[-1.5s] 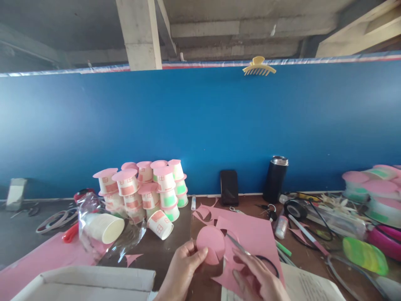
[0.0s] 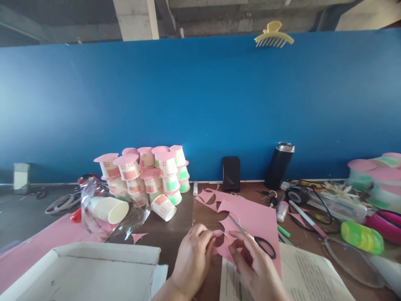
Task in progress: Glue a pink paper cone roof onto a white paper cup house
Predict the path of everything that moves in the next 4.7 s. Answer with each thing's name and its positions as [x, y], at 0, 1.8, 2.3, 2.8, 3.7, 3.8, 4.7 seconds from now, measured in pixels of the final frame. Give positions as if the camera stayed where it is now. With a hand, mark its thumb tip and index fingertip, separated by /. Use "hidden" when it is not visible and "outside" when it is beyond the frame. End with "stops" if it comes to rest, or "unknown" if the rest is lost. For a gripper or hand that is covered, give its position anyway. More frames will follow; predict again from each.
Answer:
pink paper circle with a slit: [216, 240] [214, 246] [212, 245] [213, 245] [211, 246] [211, 247] [211, 240]
pink and white glue stick: [282, 211] [282, 211] [259, 207] [229, 238] [224, 249] [224, 250] [228, 245]
left hand: [212, 238]/[219, 240] [205, 238]/[205, 250] [205, 237]/[200, 249] [206, 237]/[199, 248] [205, 238]/[201, 250] [205, 238]/[202, 250] [212, 236]/[205, 249]
right hand: [231, 246]/[227, 237] [279, 198]/[285, 203] [261, 202]/[257, 206] [227, 239]/[226, 237] [221, 251]/[220, 253] [221, 252]/[219, 252] [229, 246]/[229, 239]

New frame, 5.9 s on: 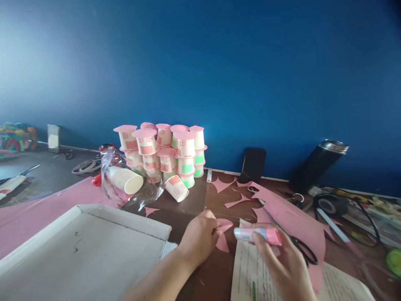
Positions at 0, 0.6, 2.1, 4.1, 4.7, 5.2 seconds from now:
pink and white glue stick: [258, 235] [239, 243] [231, 234] hidden [231, 233] [232, 235]
pink paper sheet with cut-outs: [292, 226] [287, 233] stops
right hand: [255, 234]/[253, 228] [234, 244]/[229, 239] [228, 233]/[229, 237] unknown

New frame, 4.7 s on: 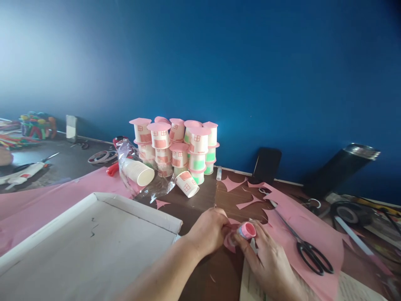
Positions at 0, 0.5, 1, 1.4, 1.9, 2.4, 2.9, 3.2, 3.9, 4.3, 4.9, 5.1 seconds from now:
pink and white glue stick: [244, 232] [246, 235] [261, 236] [250, 232] [242, 231] [257, 233] [241, 229] [240, 229] [248, 232] [249, 238] [246, 242] [246, 244]
right hand: [241, 235]/[242, 231] [244, 245]/[245, 226] [255, 242]/[255, 227] [246, 238]/[246, 229] [238, 234]/[238, 230] [256, 236]/[256, 226] [237, 233]/[235, 227] [236, 233]/[235, 228] [242, 238]/[240, 228] [244, 242]/[238, 229] [245, 247]/[237, 233] [243, 248]/[236, 232]

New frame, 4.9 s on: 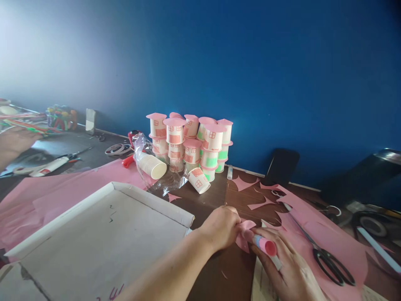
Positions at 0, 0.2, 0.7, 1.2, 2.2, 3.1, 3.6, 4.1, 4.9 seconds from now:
pink and white glue stick: [261, 242] [260, 244] [278, 243] [263, 244] [277, 235] [264, 237] [267, 237] [270, 238] [265, 242]
right hand: [259, 247]/[250, 233] [257, 249]/[250, 232] [273, 247]/[267, 228] [261, 250]/[254, 232] [272, 235]/[270, 227] [259, 229]/[262, 234] unknown

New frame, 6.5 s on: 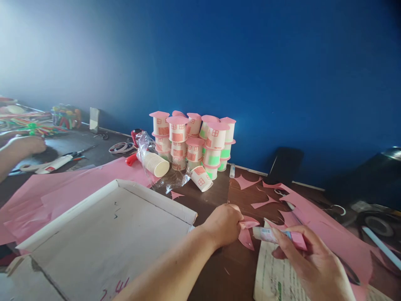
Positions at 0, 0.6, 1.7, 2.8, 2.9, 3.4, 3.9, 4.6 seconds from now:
pink paper circle with a slit: [246, 231] [247, 231] [246, 232] [245, 231] [245, 230] [248, 231] [249, 230] [267, 223]
pink and white glue stick: [279, 237] [267, 235] [263, 232] [349, 220] [360, 219] [392, 243] [363, 241] [388, 250]
left hand: [248, 222]/[243, 231] [249, 225]/[248, 229] [249, 226]/[248, 228] [258, 224]/[242, 231] [258, 224]/[242, 231] [247, 224]/[246, 235] [249, 224]/[248, 235] [259, 224]/[266, 227]
right hand: [276, 230]/[281, 233] [258, 231]/[268, 235] [254, 227]/[255, 231] [339, 218]/[338, 208] [352, 218]/[352, 207] [380, 238]/[380, 231] [347, 233]/[353, 226] [288, 225]/[274, 243]

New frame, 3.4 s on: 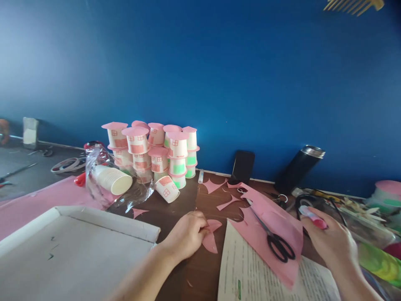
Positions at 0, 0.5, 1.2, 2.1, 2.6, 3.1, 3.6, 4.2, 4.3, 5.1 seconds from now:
pink paper circle with a slit: [211, 234] [211, 233] [222, 224] [230, 223] stops
pink and white glue stick: [313, 218] [297, 221] [306, 225] stops
left hand: [209, 227]/[209, 239] [211, 227]/[210, 239] [216, 226]/[222, 228] [222, 223]/[219, 235] [224, 223]/[217, 239] [221, 224]/[217, 237] [221, 224]/[219, 236] [227, 230]/[223, 237] [227, 232]/[223, 238] [225, 233]/[222, 243]
right hand: [306, 216]/[307, 210] [287, 217]/[291, 210] [237, 222]/[230, 241] [236, 226]/[237, 237] [236, 225]/[238, 237] [235, 224]/[233, 236] [234, 224]/[234, 238] [234, 224]/[236, 239] [234, 224]/[236, 239] [233, 226]/[238, 242]

